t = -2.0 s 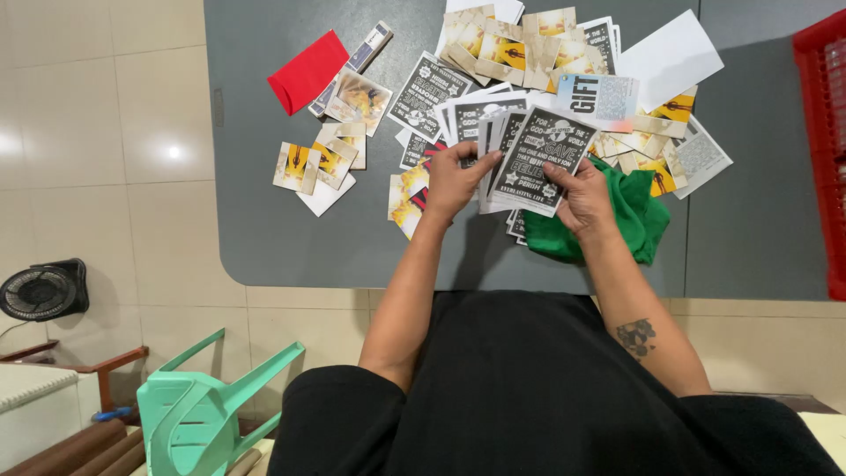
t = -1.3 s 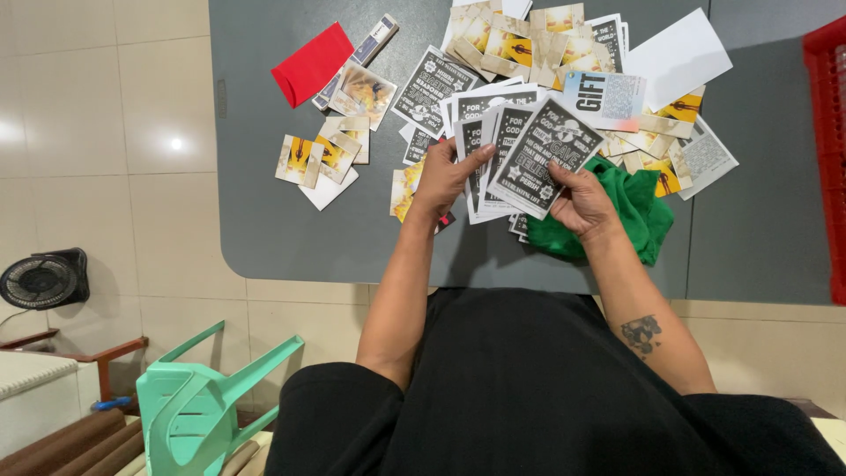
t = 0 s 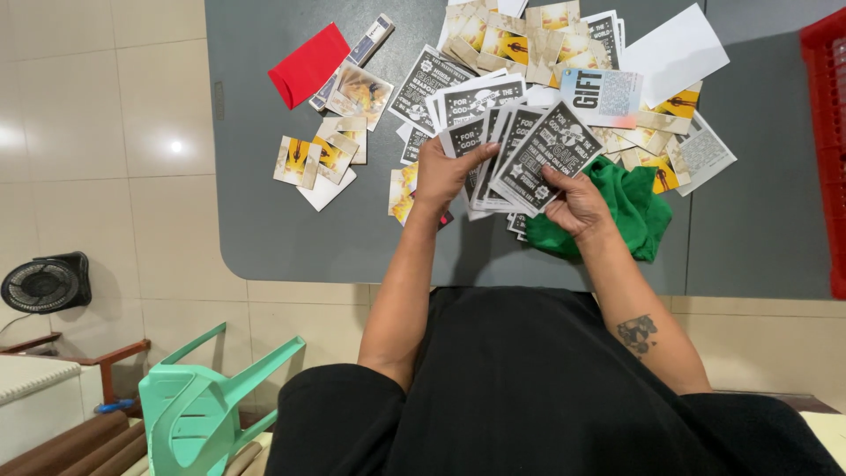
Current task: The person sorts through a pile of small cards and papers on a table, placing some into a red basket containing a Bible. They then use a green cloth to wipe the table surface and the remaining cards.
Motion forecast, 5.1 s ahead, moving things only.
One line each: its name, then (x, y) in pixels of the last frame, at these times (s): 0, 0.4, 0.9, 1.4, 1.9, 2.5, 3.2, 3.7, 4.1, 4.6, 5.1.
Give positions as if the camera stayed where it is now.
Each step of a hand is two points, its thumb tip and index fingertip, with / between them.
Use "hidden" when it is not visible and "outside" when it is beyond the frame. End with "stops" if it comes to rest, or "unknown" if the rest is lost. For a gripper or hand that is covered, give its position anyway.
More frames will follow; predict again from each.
left hand: (494, 149)/(489, 135) (504, 156)/(496, 140) (501, 159)/(501, 140) (502, 157)/(496, 136) (494, 156)/(500, 148) (489, 151)/(499, 149) (484, 143)/(488, 136) (504, 167)/(422, 87) (489, 152)/(488, 130) (497, 163)/(490, 147) (494, 153)/(496, 152)

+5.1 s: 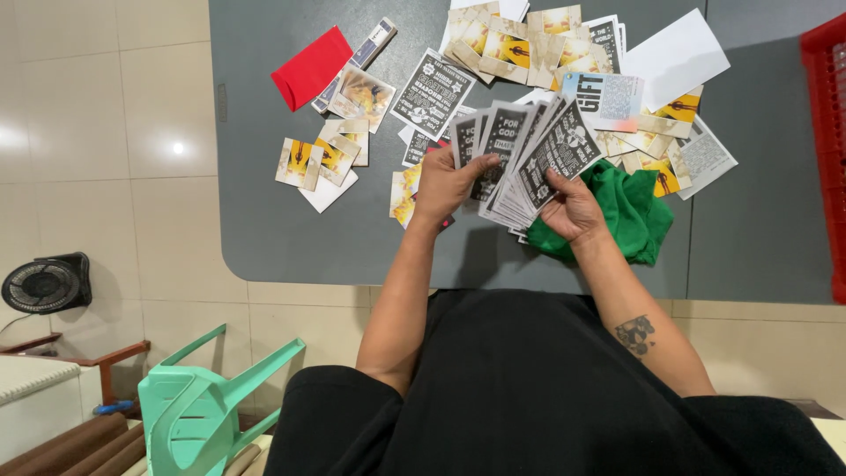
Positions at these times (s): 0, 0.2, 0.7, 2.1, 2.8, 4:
stack of black-and-white leaflets: (527, 159) (529, 155) (532, 159) (499, 184) (494, 192) (592, 189)
left hand: (493, 158)/(494, 157) (479, 143)/(491, 147) (486, 154)/(489, 157) (479, 200)/(488, 184) (477, 209)/(483, 189) (582, 200)/(582, 196)
right hand: (550, 172)/(545, 151) (553, 170)/(548, 149) (551, 174)/(549, 152) (503, 186)/(504, 163) (504, 204)/(501, 179) (642, 161)/(633, 168)

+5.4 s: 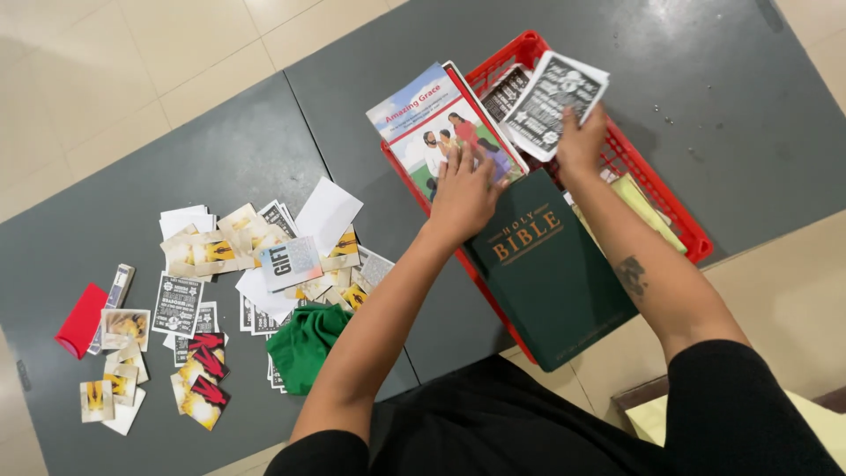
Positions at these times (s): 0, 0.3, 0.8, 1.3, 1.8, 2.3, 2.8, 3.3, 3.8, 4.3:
stack of black-and-white leaflets: (555, 104) (539, 106) (516, 106) (521, 119) hidden hidden hidden hidden hidden hidden
stack of black-and-white leaflets: (275, 373) (275, 373) (275, 373) (275, 373) (275, 373) (275, 373) (281, 356) (280, 351) (240, 352) (238, 331)
green cloth: (307, 346) (307, 346) (307, 346) (307, 346) (291, 368) (281, 362) (314, 342) (307, 347) stops
left hand: (504, 183)/(489, 159) (524, 168)/(511, 147) (547, 155)/(521, 143) (440, 228)/(436, 213) (327, 347)/(295, 315) (255, 375)/(249, 364) (269, 376)/(234, 361) (248, 368)/(251, 357) (211, 380)/(210, 358) (211, 365)/(221, 355)
right hand: (567, 107)/(576, 96) (546, 115)/(542, 109) (530, 118)/(539, 132) (542, 124)/(558, 155) (328, 357)/(346, 340) (273, 380)/(261, 333) (332, 336)/(324, 316) (290, 349)/(312, 338) (232, 353)/(234, 335) (245, 335)/(249, 318)

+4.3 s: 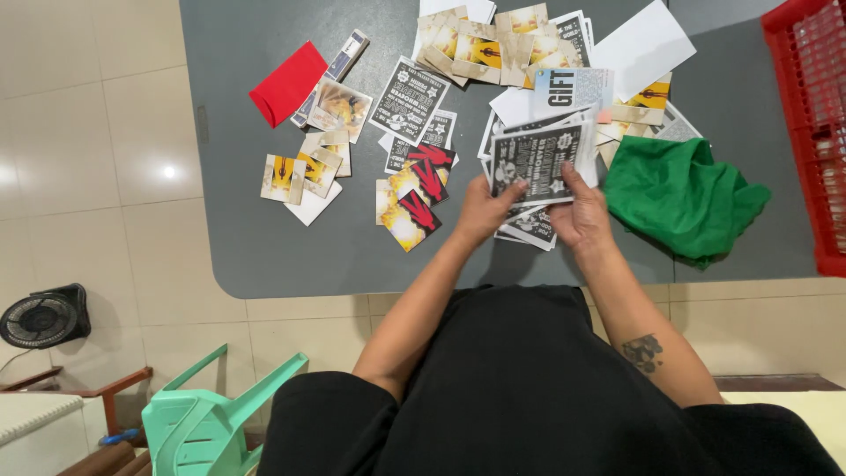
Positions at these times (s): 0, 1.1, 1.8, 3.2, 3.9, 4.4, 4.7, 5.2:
stack of black-and-white leaflets: (539, 163) (536, 179) (532, 181) (529, 163) (531, 177) (529, 171) (525, 173) (522, 171)
left hand: (524, 185)/(526, 180) (507, 181)/(496, 167) (506, 179)/(507, 163) (481, 168)/(480, 118) (492, 170)/(489, 169) (499, 168)/(494, 173) (498, 166)/(496, 162) (498, 171)/(490, 152)
right hand: (569, 165)/(561, 151) (547, 180)/(554, 171) (558, 178)/(539, 172) (555, 175)/(557, 163) (542, 185)/(531, 174) (549, 179)/(548, 165) (549, 180)/(542, 162) (549, 180)/(541, 162)

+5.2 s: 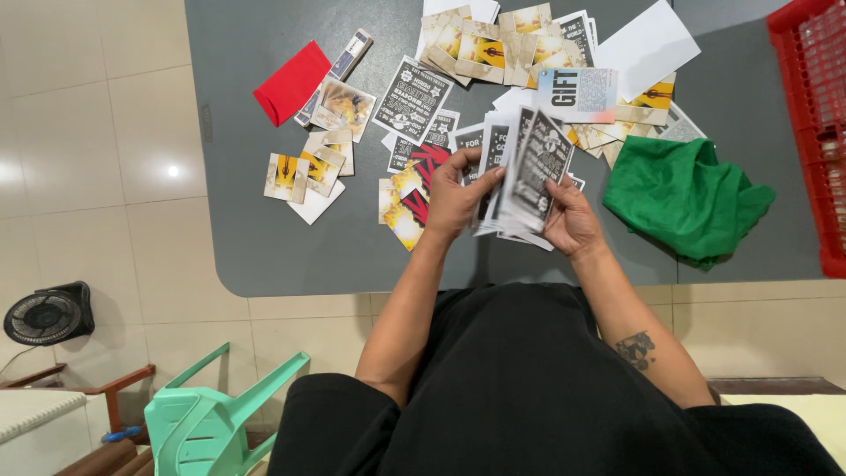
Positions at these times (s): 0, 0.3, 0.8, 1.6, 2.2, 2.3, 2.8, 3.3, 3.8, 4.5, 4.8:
stack of black-and-white leaflets: (524, 172) (526, 173) (527, 168) (531, 168) (526, 172) (528, 172) (526, 167) (513, 171) (498, 203) (497, 207) (504, 183)
left hand: (500, 172)/(491, 153) (503, 176)/(492, 146) (496, 166)/(477, 121) (506, 171)/(494, 172) (496, 162)/(452, 112) (477, 155)/(451, 116) (496, 166)/(487, 141) (490, 186)/(486, 177) (487, 212)/(495, 197) (487, 213)/(494, 199) (501, 191)/(501, 193)
right hand: (551, 181)/(543, 163) (543, 185)/(543, 166) (548, 181)/(541, 160) (550, 181)/(544, 165) (550, 183)/(538, 166) (552, 182)/(540, 165) (550, 182)/(542, 165) (528, 188)/(538, 166) (509, 210)/(510, 190) (510, 214)/(506, 193) (523, 199)/(525, 180)

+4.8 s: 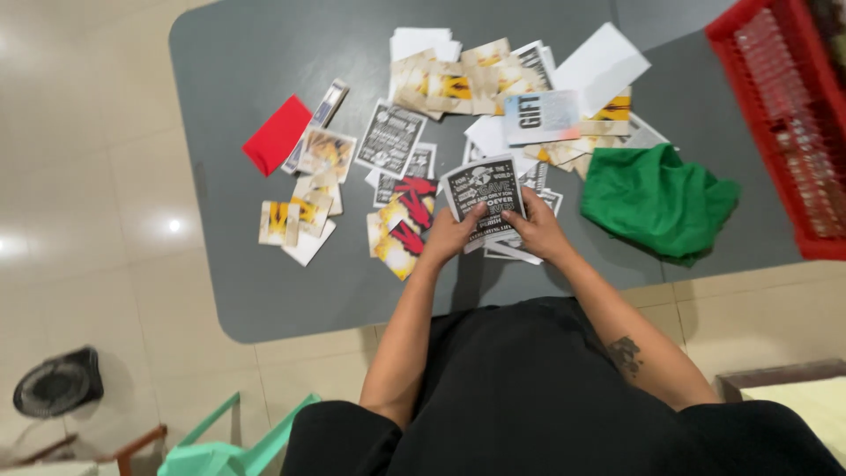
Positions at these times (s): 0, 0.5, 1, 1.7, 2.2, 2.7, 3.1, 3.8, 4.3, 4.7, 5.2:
stack of black-and-white leaflets: (484, 198) (653, 147) outside outside outside outside hidden hidden hidden hidden hidden
stack of black-and-white leaflets: (521, 235) (521, 235) (521, 235) (521, 235) (521, 235) (521, 235) (521, 235) (509, 220) (503, 220) (498, 215) (492, 190)
left hand: (482, 206)/(483, 208) (648, 147)/(651, 157) outside (798, 66)/(791, 75) (786, 77)/(778, 85) (707, 116)/(704, 120) (573, 170)/(573, 171) (494, 227)/(460, 204) (492, 220)/(472, 216) (489, 221)/(469, 199) (459, 187)/(461, 182)
right hand: (505, 212)/(504, 193) (697, 172)/(681, 169) outside outside outside outside outside (519, 216)/(550, 195) (518, 213)/(549, 194) (512, 203)/(529, 202) (509, 186)/(507, 176)

